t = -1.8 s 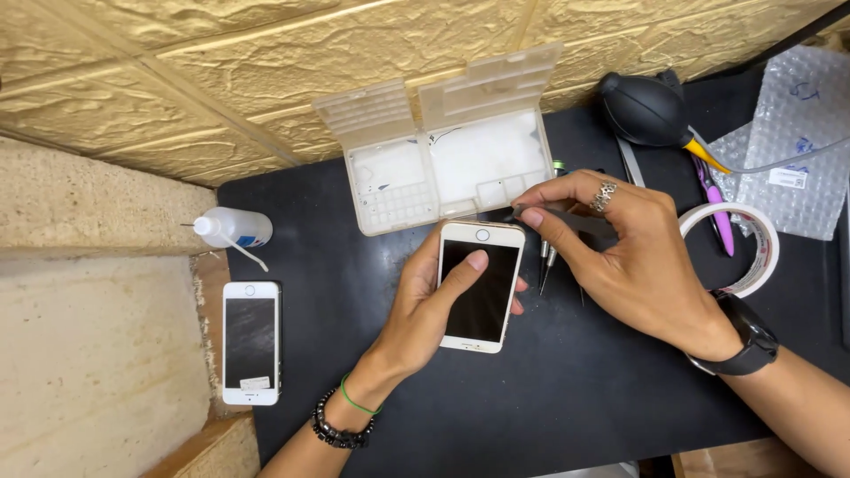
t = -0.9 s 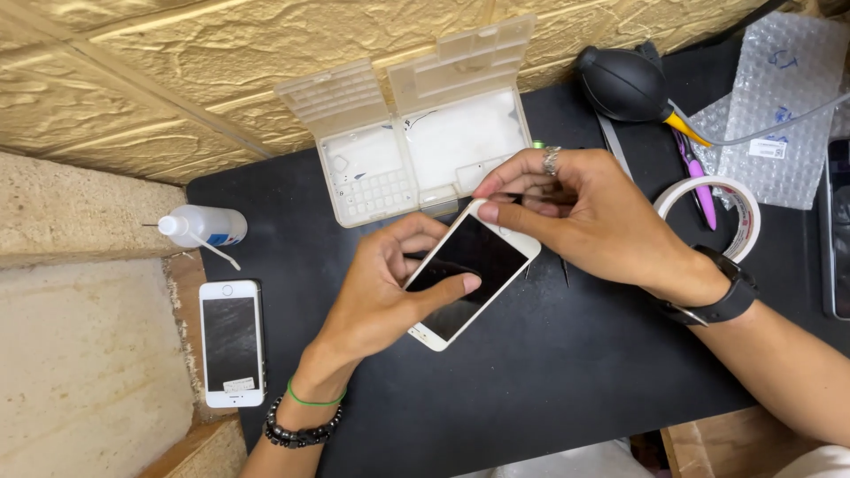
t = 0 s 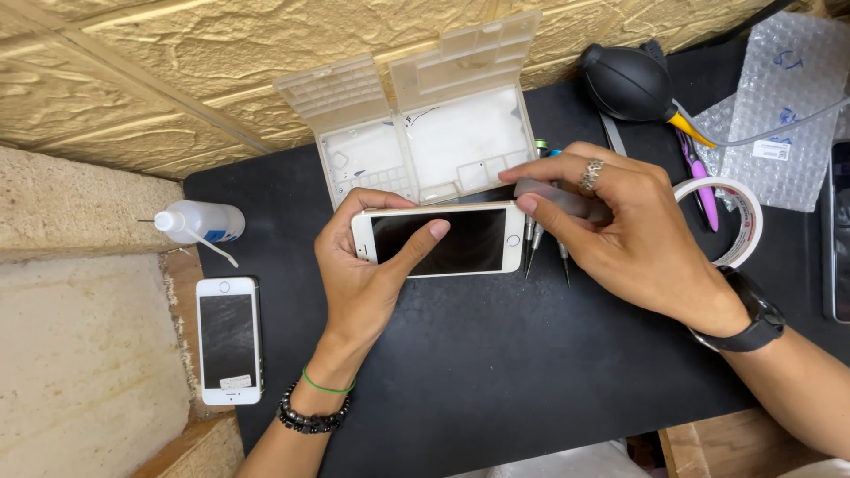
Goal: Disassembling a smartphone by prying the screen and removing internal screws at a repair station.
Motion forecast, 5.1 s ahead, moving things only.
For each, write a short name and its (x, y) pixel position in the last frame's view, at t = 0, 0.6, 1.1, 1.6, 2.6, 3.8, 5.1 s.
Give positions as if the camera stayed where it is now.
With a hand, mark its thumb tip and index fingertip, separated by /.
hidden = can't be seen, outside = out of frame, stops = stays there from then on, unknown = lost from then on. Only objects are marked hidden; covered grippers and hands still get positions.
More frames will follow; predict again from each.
white smartphone with gold edges: (438, 240) (435, 242) (435, 243) (438, 248) (441, 253) (447, 257) (452, 262)
thin flat metal pry tool: (560, 199) (566, 207) (564, 204) (568, 208) (566, 214) (560, 215) (546, 227)
left hand: (441, 219)/(412, 213) (434, 220)/(405, 213) (436, 221)/(409, 214) (439, 229)/(411, 216) (445, 234)/(417, 222) (449, 239)/(423, 226) (457, 249)/(435, 231)
right hand: (521, 198)/(503, 180) (523, 204)/(519, 192) (519, 208)/(516, 195) (520, 215)/(516, 200) (516, 224)/(511, 208) (516, 227)/(508, 213) (497, 227)/(494, 215)

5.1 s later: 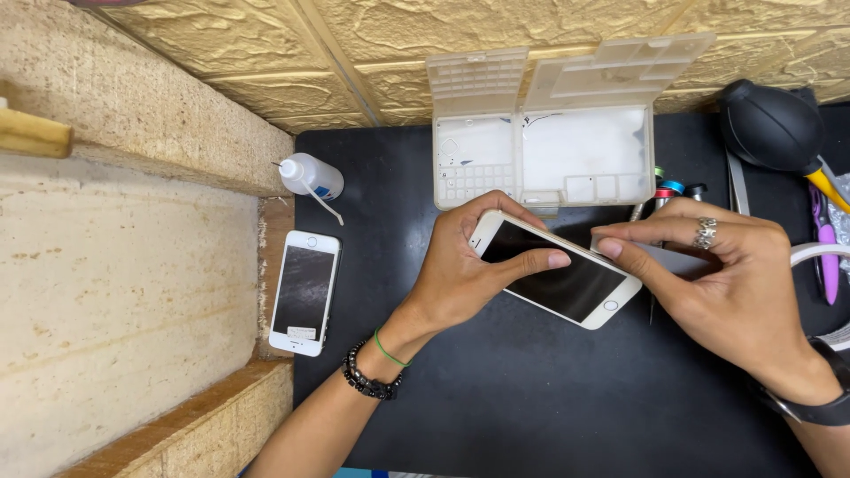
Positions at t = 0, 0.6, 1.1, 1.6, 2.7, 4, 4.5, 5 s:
thin flat metal pry tool: (659, 258) (653, 250) (642, 251) (642, 249) (620, 234) (596, 226) (585, 212) (576, 230)
left hand: (565, 258)/(541, 236) (568, 256)/(544, 235) (570, 259)/(547, 237) (569, 269)/(549, 241) (569, 274)/(547, 243) (566, 272)/(546, 235) (565, 274)/(551, 227) (567, 271)/(552, 219)
right hand: (603, 246)/(603, 233) (598, 247)/(595, 232) (589, 255)/(584, 237) (592, 255)/(577, 242) (570, 244)/(556, 231) (537, 223)/(536, 204) (528, 217)/(519, 205) (524, 218)/(597, 271)

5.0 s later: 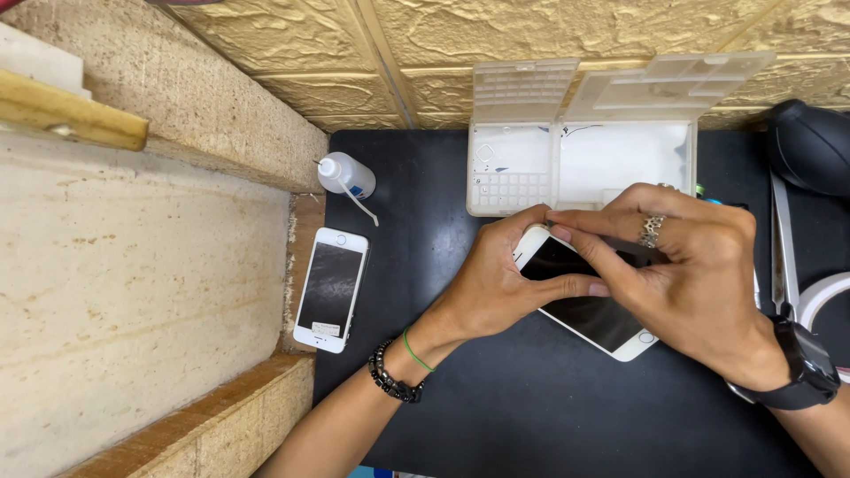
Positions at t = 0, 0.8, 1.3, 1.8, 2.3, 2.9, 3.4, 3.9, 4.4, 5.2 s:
white smartphone with gold edges: (591, 293) (593, 294) (581, 279) (574, 309) (573, 333) (582, 337) (583, 342) (595, 345) (594, 345) (587, 337)
thin flat metal pry tool: (622, 247) (616, 235) (739, 286) (756, 345) (751, 356) stops
left hand: (605, 287)/(590, 232) (602, 288)/(597, 218) (588, 249)/(566, 241) (558, 281)/(574, 269) (593, 316)/(587, 269) (597, 313)/(606, 272) (585, 368)/(604, 255) (543, 373)/(605, 262) (531, 287)/(592, 262) (564, 267)/(546, 292)
right hand: (564, 230)/(637, 288) (550, 225)/(548, 206) (683, 247)/(674, 241) (714, 326)/(722, 296) (603, 413)/(601, 344) (601, 407)/(616, 352) (598, 417)/(618, 358) (617, 421)/(635, 356) (654, 390)/(656, 329) (656, 269)/(662, 254)

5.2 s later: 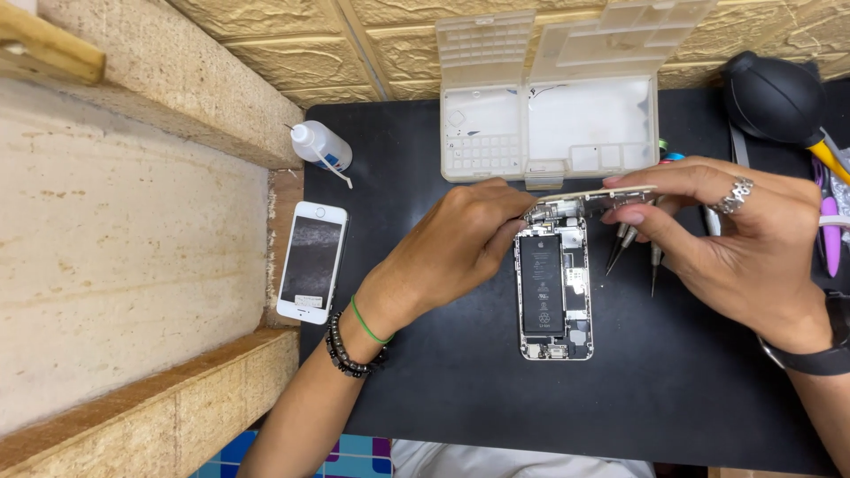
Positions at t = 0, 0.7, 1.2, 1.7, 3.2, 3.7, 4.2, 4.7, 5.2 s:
white smartphone with gold edges: (555, 279) (556, 273) (555, 273) (556, 273) (545, 267) (540, 265) stops
red-capped precision screwdriver: (656, 248) (656, 248) (656, 248) (656, 248) (668, 182) (620, 174) (619, 199) (626, 196) (629, 197)
left hand: (530, 213)/(516, 241) (520, 215)/(506, 219) (527, 217)/(514, 215) (528, 215)/(513, 218) (520, 204)/(498, 211) (512, 206)/(493, 201) (511, 203)/(487, 202) (512, 199)/(494, 206) (509, 206)/(490, 202)
right hand: (616, 207)/(621, 193) (631, 175)/(642, 171) (729, 157)/(731, 145) (799, 161)/(801, 152) (663, 178)/(736, 123) (622, 167)/(703, 140) (618, 197)/(694, 188) (622, 202)/(703, 187) (626, 183)/(632, 217)

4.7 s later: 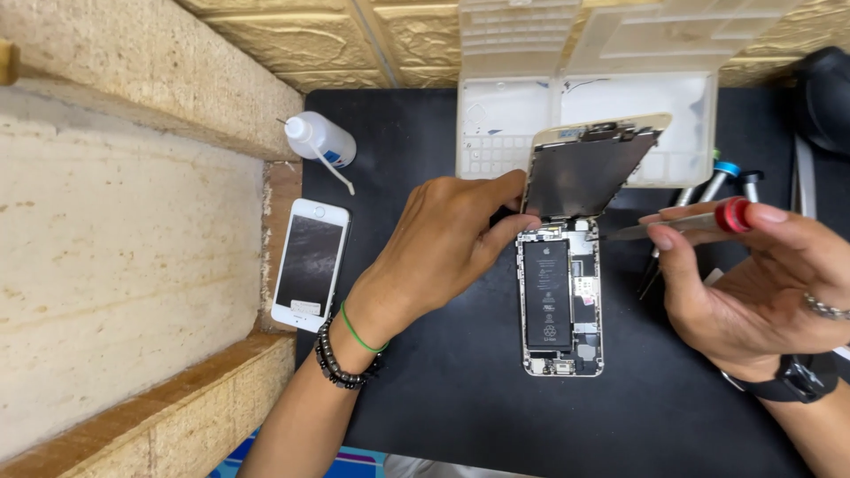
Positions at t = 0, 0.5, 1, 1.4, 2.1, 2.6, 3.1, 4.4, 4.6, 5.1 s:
red-capped precision screwdriver: (675, 226) (672, 224) (598, 242) (585, 243) (641, 228) (704, 203) (699, 210) (712, 192) (708, 192) (707, 207)
left hand: (535, 216)/(513, 221) (531, 223)/(508, 216) (496, 222)/(498, 214) (492, 221)/(493, 215) (492, 234)/(488, 223) (525, 243)/(515, 245) (575, 275)/(566, 249) (480, 228)/(448, 254) (470, 227)/(449, 252) (482, 227)/(485, 225)
right hand: (661, 221)/(764, 215) (666, 198)/(669, 237) (607, 233)/(698, 218) (595, 239)/(682, 212) (654, 201)/(655, 249) (745, 186)/(729, 214) (718, 200)/(732, 204) (767, 170)/(752, 170) (761, 169)/(748, 170) (744, 191)/(733, 207)

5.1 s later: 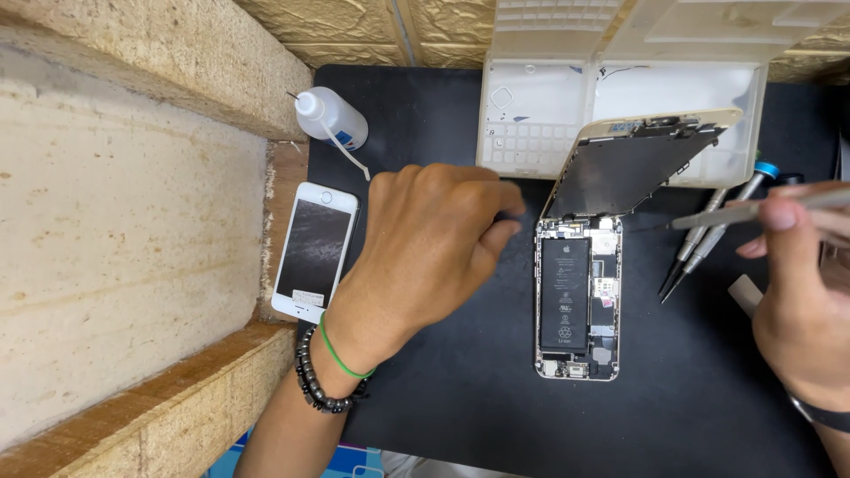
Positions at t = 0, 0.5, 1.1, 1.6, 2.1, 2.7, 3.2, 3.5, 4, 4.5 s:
red-capped precision screwdriver: (750, 211) (716, 249) (711, 247) (723, 243) (747, 231) (739, 230) (733, 234) (730, 235) (716, 245) (711, 246)
left hand: (504, 222)/(506, 219) (567, 199)/(537, 205) (501, 235)/(514, 231) (464, 232)/(467, 253) (477, 224)/(478, 258) (438, 224)/(458, 240) (456, 203)/(456, 225) (439, 211)/(454, 223) (563, 197)/(556, 174) (564, 188)/(551, 177)
right hand: (783, 195)/(766, 212) (688, 237)/(808, 236) (688, 233)/(806, 238) (696, 225)/(811, 229) (724, 212)/(848, 202) (715, 200)/(737, 249) (712, 211)/(751, 230) (707, 222)/(755, 229) (689, 231)/(807, 233) (691, 232)/(814, 237)

